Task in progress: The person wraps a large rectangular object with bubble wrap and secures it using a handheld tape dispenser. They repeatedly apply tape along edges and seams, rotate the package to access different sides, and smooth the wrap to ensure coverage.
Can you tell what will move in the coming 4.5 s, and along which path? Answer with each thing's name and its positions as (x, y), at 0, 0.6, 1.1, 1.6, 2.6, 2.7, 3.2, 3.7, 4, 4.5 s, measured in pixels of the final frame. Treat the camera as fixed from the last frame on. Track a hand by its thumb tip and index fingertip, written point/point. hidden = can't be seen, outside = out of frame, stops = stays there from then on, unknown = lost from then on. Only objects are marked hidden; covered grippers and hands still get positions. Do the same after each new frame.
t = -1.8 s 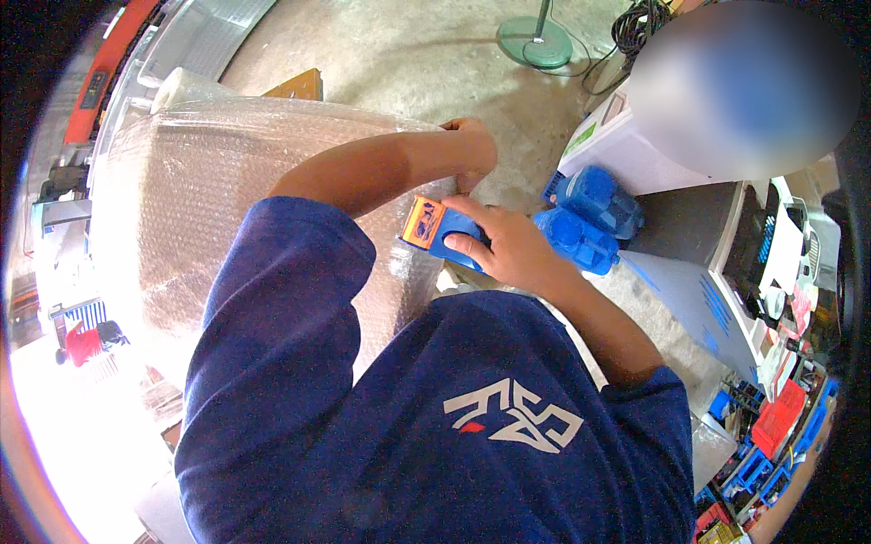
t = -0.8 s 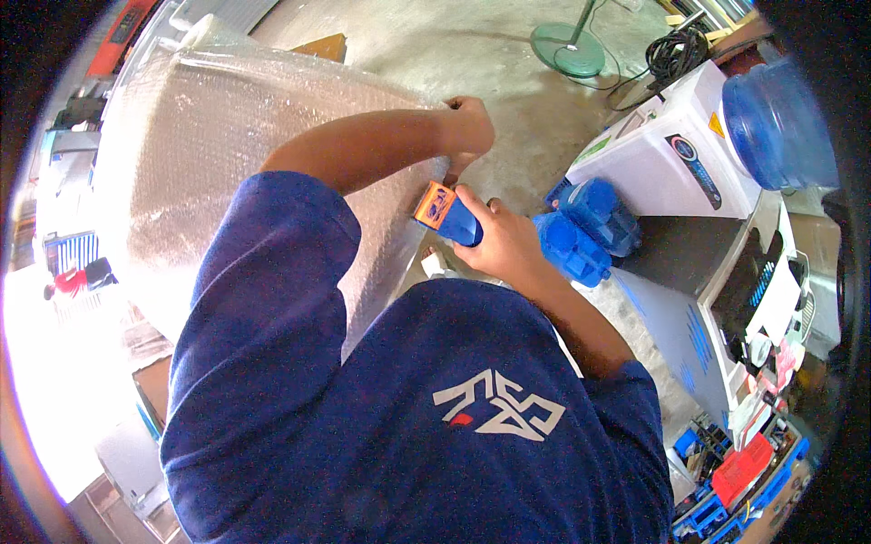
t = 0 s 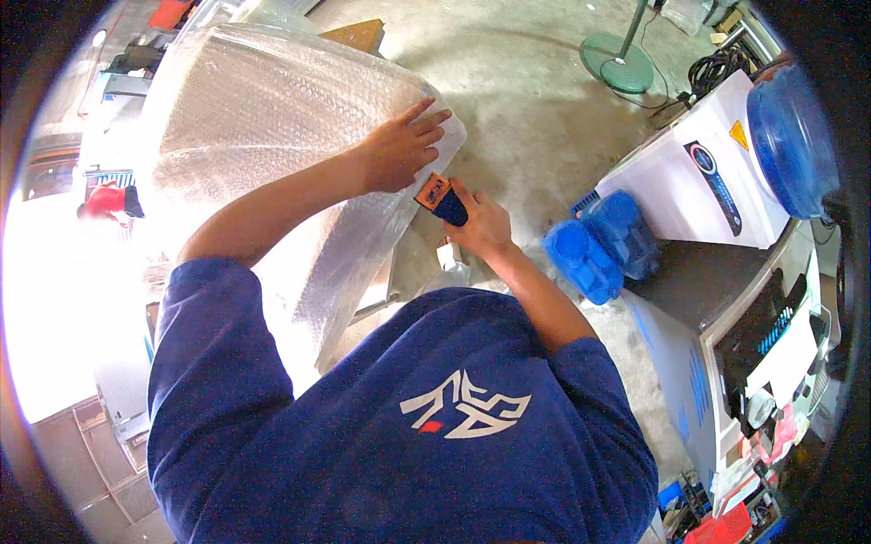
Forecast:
blue and orange tape dispenser: (442, 201) (443, 205) (441, 204) (442, 201) (498, 198) (486, 230) (556, 286) (478, 246) (419, 229) (400, 212)
bubble wrap covering a large package: (279, 156) (289, 163) (289, 163) (289, 163) (289, 163) (289, 163) (289, 163) (297, 211) (296, 210) (289, 222)
left hand: (411, 182)/(427, 153) (414, 179)/(417, 173) (418, 192)/(434, 173) (420, 213)/(425, 184) (428, 167)/(429, 165) (430, 168)/(430, 167) (469, 208)/(456, 181) (353, 284)/(356, 266) (363, 275)/(365, 263) (363, 282)/(376, 276)
right hand: (448, 224)/(453, 179) (446, 223)/(451, 179) (439, 220)/(446, 179) (447, 220)/(449, 179) (460, 220)/(463, 205) (484, 248)/(492, 233) (549, 301)/(562, 273) (474, 269)/(489, 225) (415, 253)/(427, 197) (408, 237)/(405, 185)

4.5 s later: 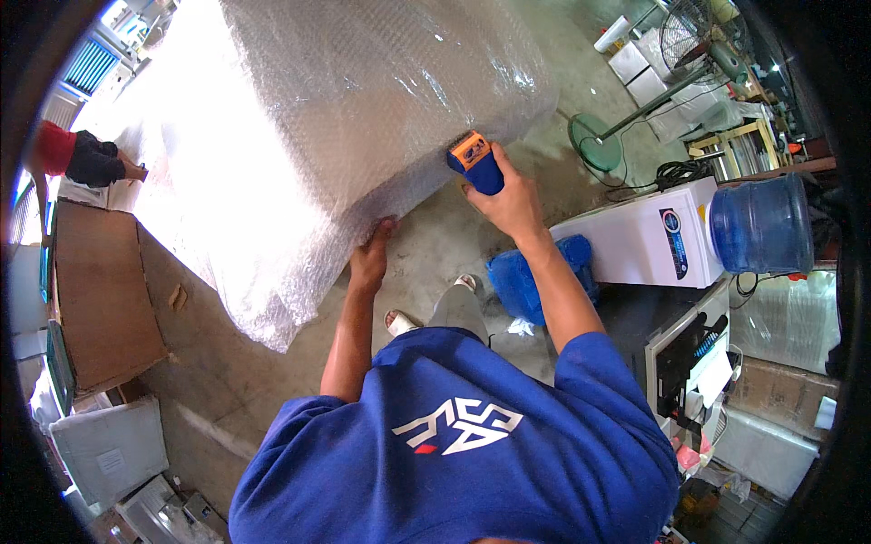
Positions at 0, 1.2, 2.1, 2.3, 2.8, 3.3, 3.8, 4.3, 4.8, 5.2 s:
blue and orange tape dispenser: (476, 165) (462, 178) (456, 183) (459, 182) (460, 193) (450, 201) (485, 222) (459, 288) (442, 221) (413, 206)
bubble wrap covering a large package: (320, 129) (332, 115) (357, 109) (380, 99) (380, 99) (380, 99) (380, 99) (380, 99) (322, 150) (321, 156)
left hand: (384, 221)/(392, 222) (383, 214)/(386, 214) (377, 215)/(383, 217) (398, 230)/(401, 234) (417, 180)/(453, 158) (420, 179)/(453, 164) (452, 165)/(454, 158) (456, 218)/(450, 197) (344, 239)/(356, 229) (347, 241)/(357, 234)
right hand: (473, 189)/(494, 145) (454, 198)/(477, 174) (449, 200)/(468, 179) (446, 199)/(467, 178) (449, 207)/(472, 178) (443, 209)/(458, 189) (442, 229)/(450, 217) (446, 290)/(453, 263) (427, 243)/(451, 201) (396, 220)/(423, 191)

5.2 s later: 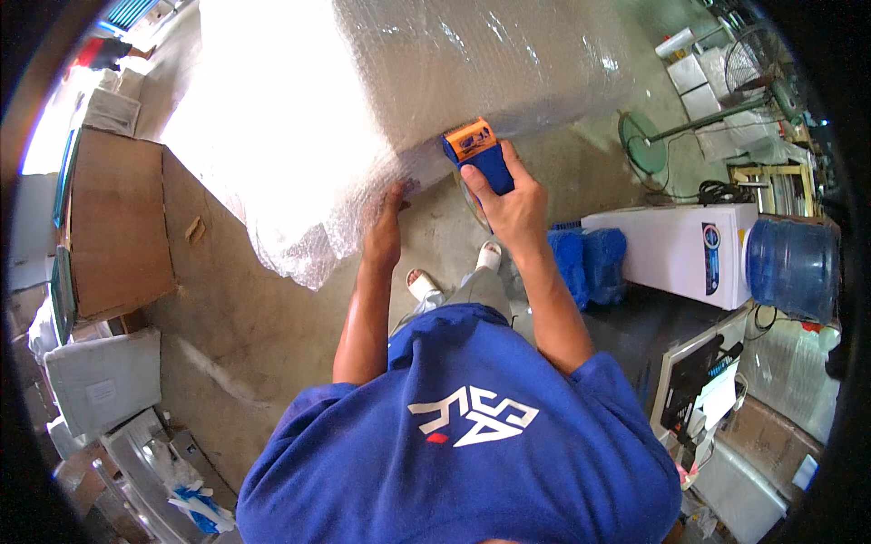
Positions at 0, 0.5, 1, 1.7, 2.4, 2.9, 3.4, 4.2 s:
blue and orange tape dispenser: (480, 159) (461, 175) (447, 172) (459, 268) (530, 234) (578, 182) (610, 78) (587, 29)
bubble wrap covering a large package: (381, 95) (377, 73) (391, 54) stops
left hand: (398, 185)/(406, 180) (386, 182)/(395, 180) (458, 212)/(465, 183) (431, 200)/(443, 164) (496, 112)/(470, 58) (564, 27)/outside (558, 41)/outside (559, 14)/(557, 4)
right hand: (462, 169)/(491, 146) (451, 181)/(470, 163) (451, 192)/(459, 175) (447, 266)/(476, 263) (535, 219)/(533, 236) (585, 168)/(569, 177) (615, 69)/(604, 83) (587, 19)/(582, 35)

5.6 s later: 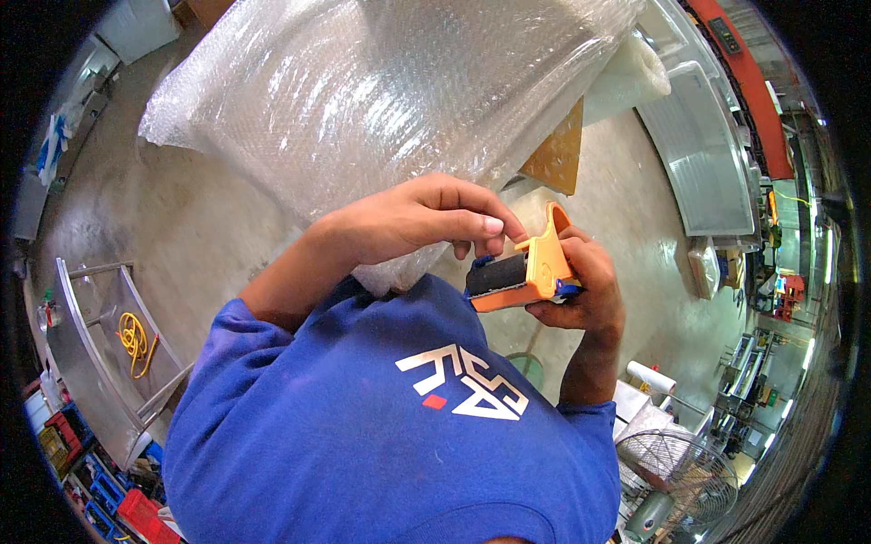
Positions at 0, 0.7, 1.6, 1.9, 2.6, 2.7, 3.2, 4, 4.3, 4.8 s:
blue and orange tape dispenser: (525, 267) (518, 259) (526, 259) (521, 259) (509, 255) (508, 255) (508, 250) (528, 210) (518, 174) (528, 181)
left hand: (496, 227)/(516, 243) (500, 209)/(496, 215) (496, 228)/(500, 231) (496, 240)/(490, 240) (477, 191)/(469, 198) (473, 186)/(481, 193) (483, 195)/(472, 201) (355, 43)/(350, 44) (366, 45)/(347, 24) (443, 128)/(408, 47)
right hand: (523, 301)/(539, 257) (515, 305)/(544, 261) (523, 299)/(547, 262) (520, 301)/(543, 262) (508, 298)/(536, 263) (508, 296)/(536, 262) (508, 294)/(535, 259) (533, 232)/(547, 223) (523, 176)/(549, 196) (532, 186)/(550, 203)

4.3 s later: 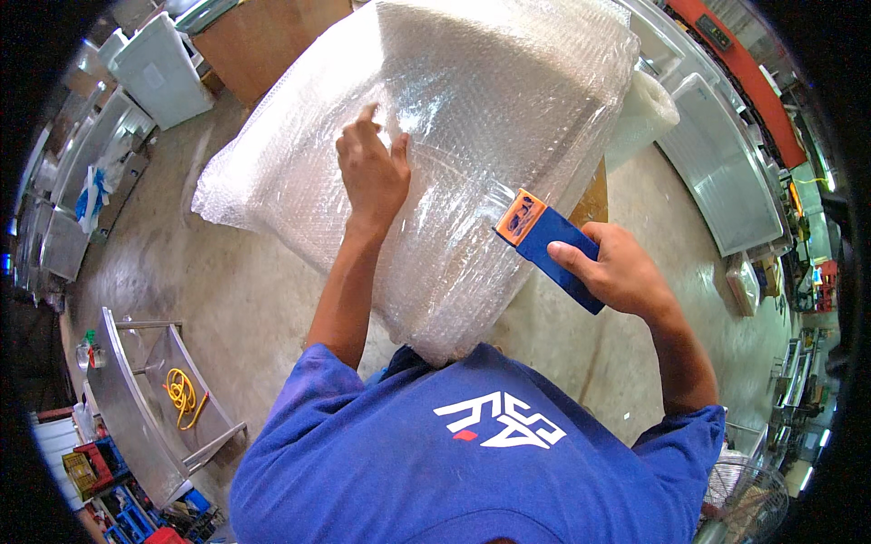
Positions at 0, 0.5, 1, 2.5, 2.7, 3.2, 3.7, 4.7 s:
blue and orange tape dispenser: (548, 246) (558, 251) (556, 253) (499, 282) (545, 280) (499, 357) (611, 321) (535, 2)
bubble wrap covering a large package: (429, 150) (429, 150) (429, 150) (429, 150) (429, 150) (429, 150) (426, 148) (377, 130)
left hand: (401, 136)/(380, 115) (479, 210)/(439, 139) (505, 246)/(478, 186) (476, 278)/(494, 247) (471, 281)/(487, 248) (516, 306)/(517, 278) (224, 202)/(220, 210) (238, 259)/(260, 251)
right hand: (552, 249)/(578, 261) (562, 256)/(580, 266) (565, 262)/(580, 266) (494, 278)/(505, 282) (498, 300)/(514, 289) (494, 352)/(508, 356) (617, 310)/(599, 322) outside/(569, 8)

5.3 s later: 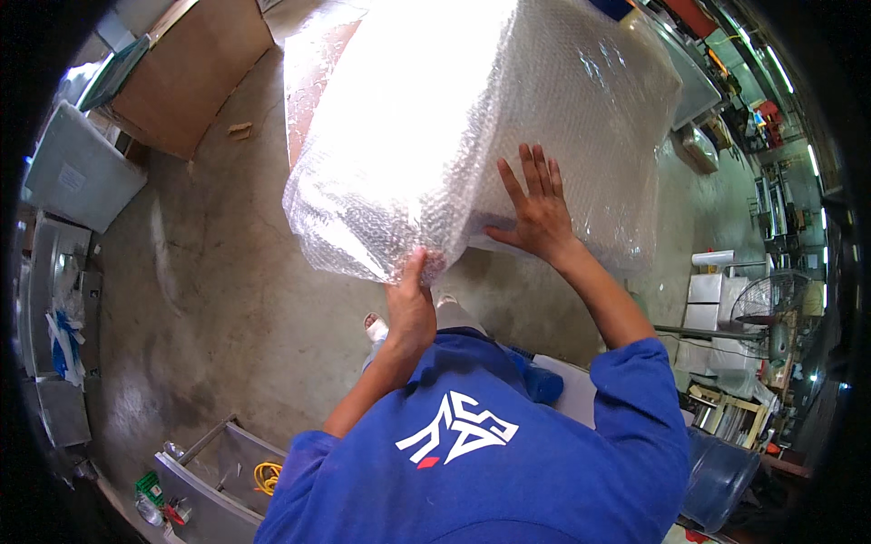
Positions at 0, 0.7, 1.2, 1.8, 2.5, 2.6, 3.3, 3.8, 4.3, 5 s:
blue and orange tape dispenser: (612, 8) (612, 8) (612, 8) (612, 8) (612, 8) (612, 8) outside (475, 268) (449, 260) (488, 274)
bubble wrap covering a large package: (483, 129) (483, 132) (485, 138) (478, 127) (493, 99) (492, 98) (484, 110) (469, 133) (458, 131) (463, 121)
left hand: (417, 251)/(422, 242) (422, 263)/(427, 245) (458, 253)/(471, 241) (471, 237)/(481, 235) (464, 242)/(467, 246) (467, 246)/(470, 252) (456, 264)/(450, 258) (471, 261)/(475, 256) (476, 261)/(481, 255) (467, 242)/(471, 237)
right hand: (488, 233)/(503, 162) (463, 213)/(479, 147) (490, 210)/(493, 160) (477, 238)/(534, 197) (484, 242)/(530, 207) (492, 235)/(538, 203) outside (449, 275)/(473, 240) (425, 275)/(432, 239) (467, 296)/(474, 251)

